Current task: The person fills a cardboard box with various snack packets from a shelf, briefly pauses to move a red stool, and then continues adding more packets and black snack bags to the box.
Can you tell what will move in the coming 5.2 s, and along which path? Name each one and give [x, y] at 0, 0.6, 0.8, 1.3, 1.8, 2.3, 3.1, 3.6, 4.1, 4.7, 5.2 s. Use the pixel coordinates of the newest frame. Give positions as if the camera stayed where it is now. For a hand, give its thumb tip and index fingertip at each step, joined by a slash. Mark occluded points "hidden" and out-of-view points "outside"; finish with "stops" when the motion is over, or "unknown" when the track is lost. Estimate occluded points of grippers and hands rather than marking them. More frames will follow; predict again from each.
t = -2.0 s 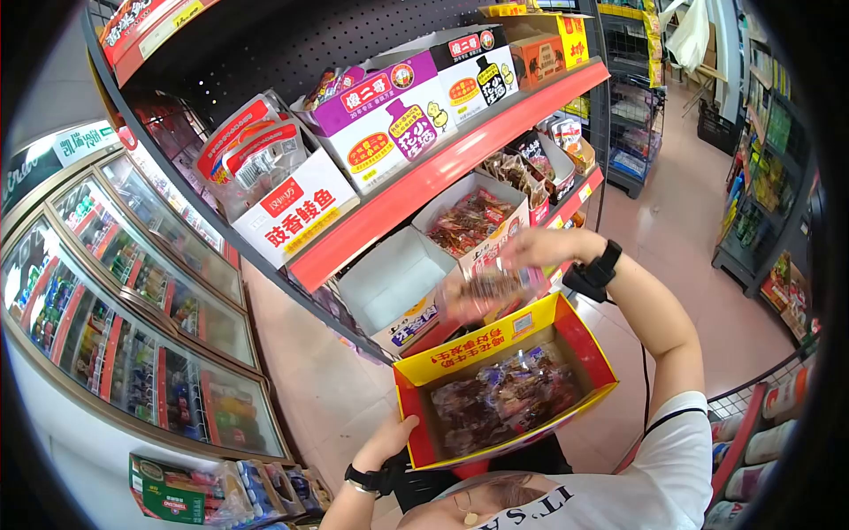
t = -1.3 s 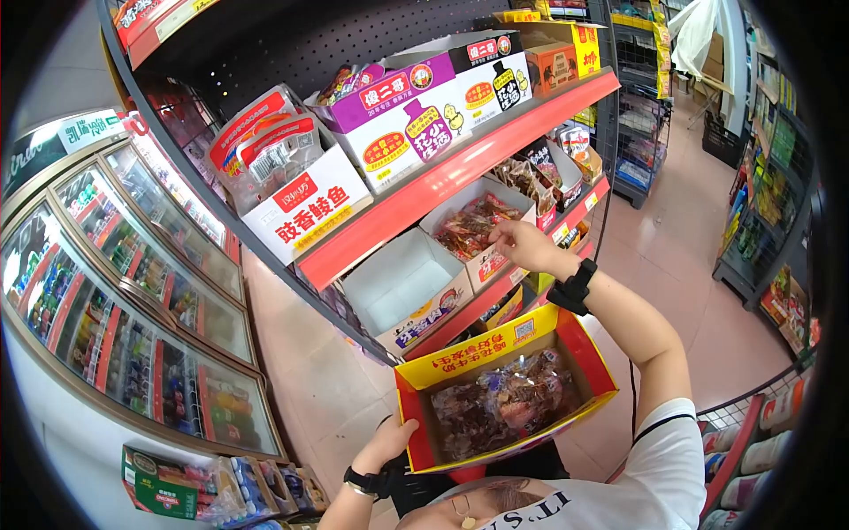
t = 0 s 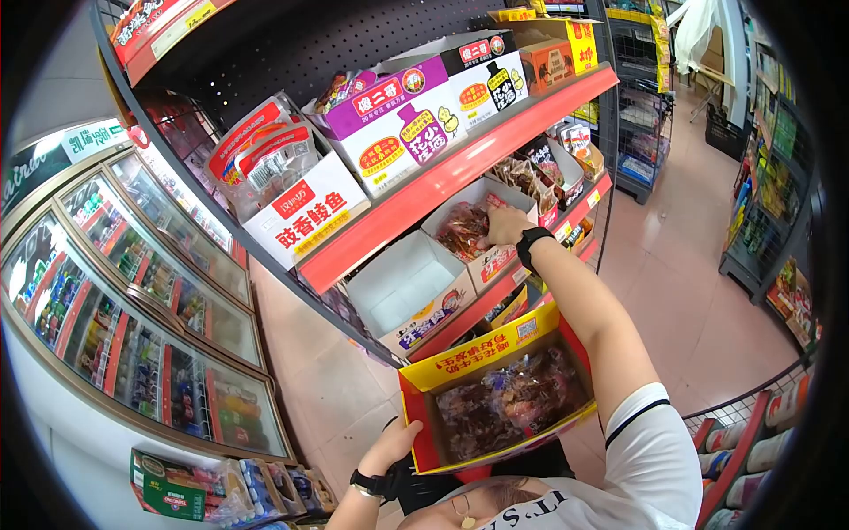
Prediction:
bunch of red and clear snack packets: hidden [475, 214] [490, 192] [522, 366] hidden hidden hidden hidden hidden hidden hidden
bunch of red and clear snack packets: hidden hidden hidden hidden hidden hidden [483, 217] [472, 215] [485, 266] [528, 386] hidden
left hand: [418, 423]/[422, 414] [419, 424]/[422, 414] [421, 425]/[423, 413] [419, 424]/[423, 414] [420, 424]/[425, 416] [419, 423]/[421, 411] [419, 425]/[423, 414] [419, 427]/[423, 416] [424, 421]/[424, 405] [429, 414]/[426, 394] [430, 414]/[428, 394]
right hand: [487, 245]/[493, 214] [497, 214]/[495, 204] [498, 199]/[497, 184] [529, 345]/[513, 345] [461, 243]/[469, 225] [473, 237]/[478, 224] [483, 237]/[490, 215] [473, 218]/[481, 208] [505, 277]/[506, 261] [544, 368]/[529, 363] [505, 275]/[507, 243]

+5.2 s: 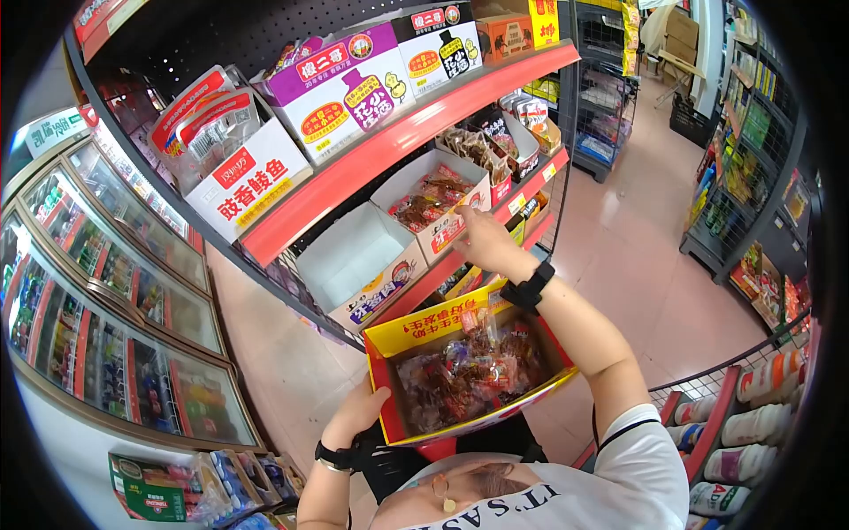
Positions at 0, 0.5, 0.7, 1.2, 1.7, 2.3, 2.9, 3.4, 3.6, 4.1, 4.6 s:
white and orange snack display box: [434, 205] [433, 203] [433, 204] [435, 197] [442, 195] [442, 196] [439, 196] [441, 194] [443, 191] [444, 190] [435, 196]
left hand: [386, 390]/[384, 370] [382, 382]/[362, 346] [384, 347]/[371, 309] [414, 225]/[418, 206] [411, 211]/[409, 199] [434, 233]/[421, 200] [417, 223]/[414, 186] [432, 226]/[428, 203] [429, 243]/[427, 200] [437, 237]/[447, 201] [437, 222]/[437, 191]
right hand: [456, 245]/[458, 213] [459, 236]/[455, 194] [456, 241]/[441, 207] [462, 245]/[449, 223] [459, 248]/[453, 235] [455, 245]/[450, 233] [454, 244]/[449, 232] [453, 246]/[449, 233] [456, 246]/[451, 232] [458, 247]/[454, 234] [450, 241]/[448, 229]

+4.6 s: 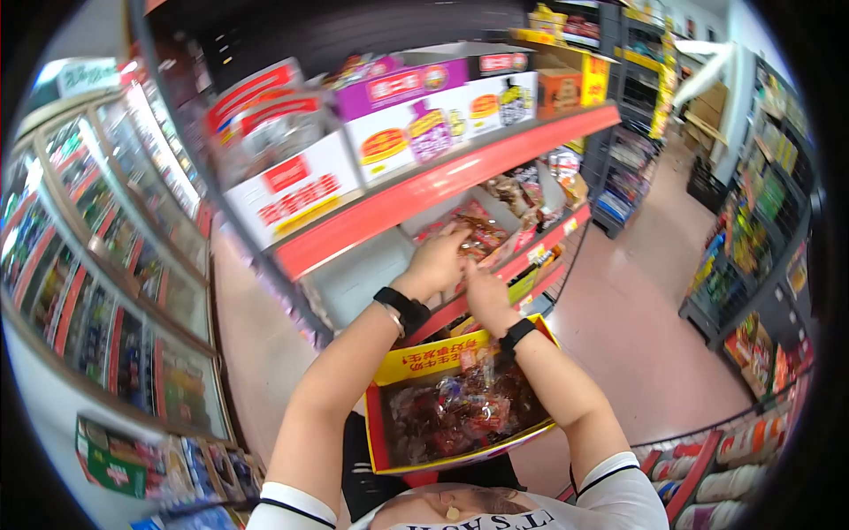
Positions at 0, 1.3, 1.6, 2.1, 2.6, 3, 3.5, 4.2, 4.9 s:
yellow and red cardboard box: [462, 400] [399, 431] [403, 428] [401, 428] [401, 431] [400, 432] [399, 434] stops
white and orange snack display box: [464, 236] [449, 246] stops
bunch of red and clear snack packets: hidden hidden [453, 233] [452, 232] [443, 232] [434, 271] [401, 437] hidden hidden
left hand: [463, 261]/[468, 232] [296, 467]/[300, 437] [297, 459]/[297, 430] stops
right hand: [471, 281]/[471, 270] [480, 251]/[484, 233] [457, 237]/[464, 222] [457, 241]/[457, 236] [453, 225]/[460, 222] [455, 255]/[466, 269] [401, 428]/[411, 424] [450, 241]/[455, 216] [465, 245]/[468, 236]

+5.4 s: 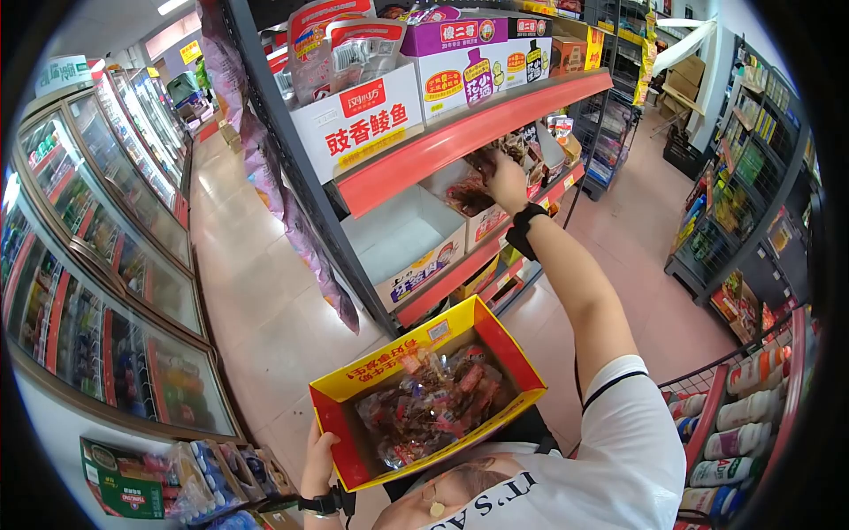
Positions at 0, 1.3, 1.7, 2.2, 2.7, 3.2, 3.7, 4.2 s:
bunch of red and clear snack packets: hidden hidden hidden [466, 194] [463, 194] [462, 196] [467, 194] [486, 173]
right hand: [490, 170]/[488, 158] [482, 308]/[472, 300] [481, 221]/[479, 196] [472, 209]/[476, 203] [472, 207]/[476, 203] [471, 210]/[477, 203] [474, 201]/[476, 195] [503, 179]/[502, 173]

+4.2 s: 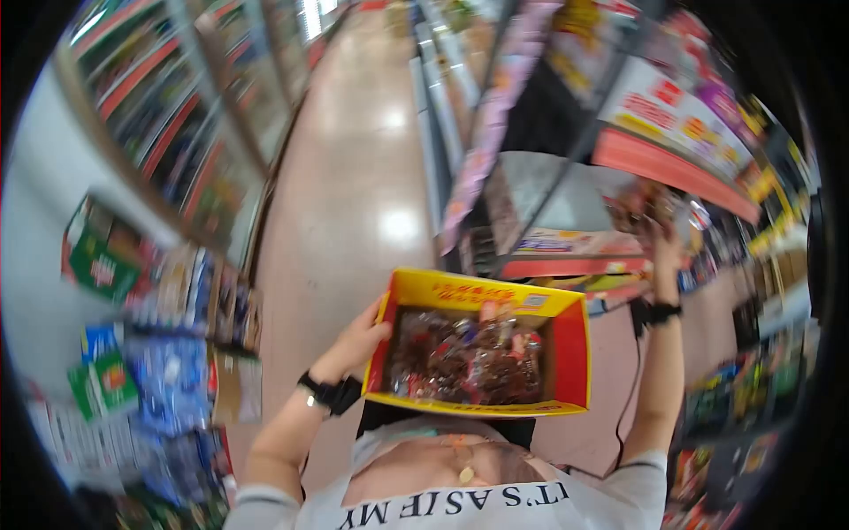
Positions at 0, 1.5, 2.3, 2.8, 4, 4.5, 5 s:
bunch of red and clear snack packets: hidden [615, 209] [612, 204] [639, 208] hidden hidden hidden
right hand: [652, 223]/[652, 218] [600, 207]/[608, 215] [607, 216]/[613, 206] [638, 194]/[650, 192] [583, 321]/[576, 309] [626, 208]/[633, 200] [588, 214]/[589, 213]

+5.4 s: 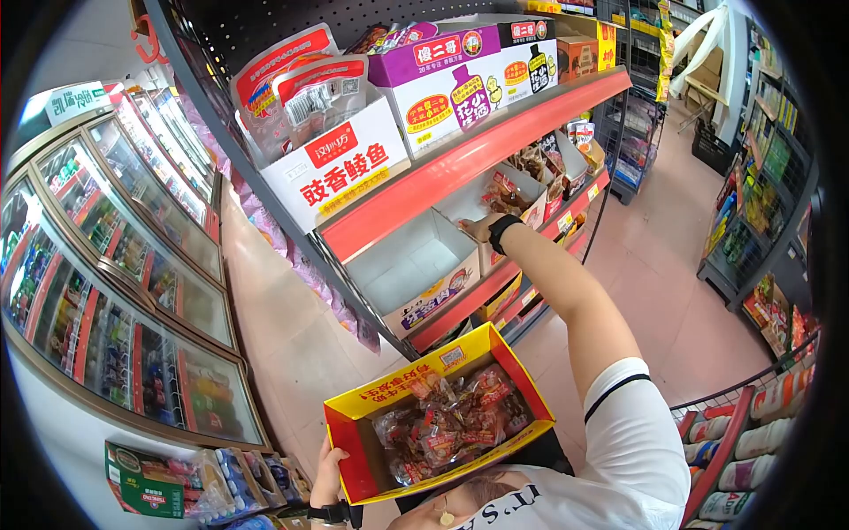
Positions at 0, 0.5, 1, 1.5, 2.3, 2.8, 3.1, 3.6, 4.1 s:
bunch of red and clear snack packets: [467, 227] [464, 221] [476, 213] [504, 183] [472, 307] hidden hidden hidden hidden
right hand: [462, 230]/[464, 227] [464, 227]/[460, 224] [481, 214]/[480, 208] [515, 185]/[514, 161] [502, 295]/[483, 261] [474, 375]/[443, 364] [488, 236]/[479, 223] [480, 239]/[483, 235] [480, 240]/[483, 236]

